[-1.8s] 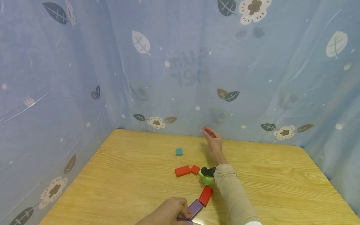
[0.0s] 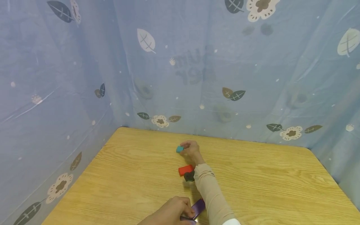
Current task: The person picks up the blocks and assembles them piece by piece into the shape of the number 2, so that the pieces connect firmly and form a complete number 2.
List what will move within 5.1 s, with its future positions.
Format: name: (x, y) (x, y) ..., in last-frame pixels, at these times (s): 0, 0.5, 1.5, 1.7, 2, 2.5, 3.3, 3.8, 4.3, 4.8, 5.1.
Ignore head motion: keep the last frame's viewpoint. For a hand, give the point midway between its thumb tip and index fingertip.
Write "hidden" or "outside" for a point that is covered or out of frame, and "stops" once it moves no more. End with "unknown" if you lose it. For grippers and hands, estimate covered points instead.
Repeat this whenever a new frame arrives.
small teal square block: (180, 149) (180, 137) (174, 143) (173, 145) (171, 149) (170, 157) (171, 169) (172, 170) (174, 172) (176, 174) (176, 175)
right hand: (182, 150) (182, 138) (175, 145) (175, 147) (173, 151) (171, 159) (172, 170) (173, 172) (174, 174) stops

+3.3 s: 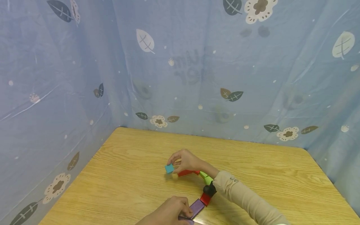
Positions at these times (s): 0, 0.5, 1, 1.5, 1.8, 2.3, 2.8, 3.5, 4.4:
small teal square block: (169, 169) (170, 170) (172, 172) (174, 174) (174, 175) stops
right hand: (170, 170) (171, 172) (173, 174) (174, 175) (174, 177) (176, 177) (176, 177) (177, 176) (194, 151)

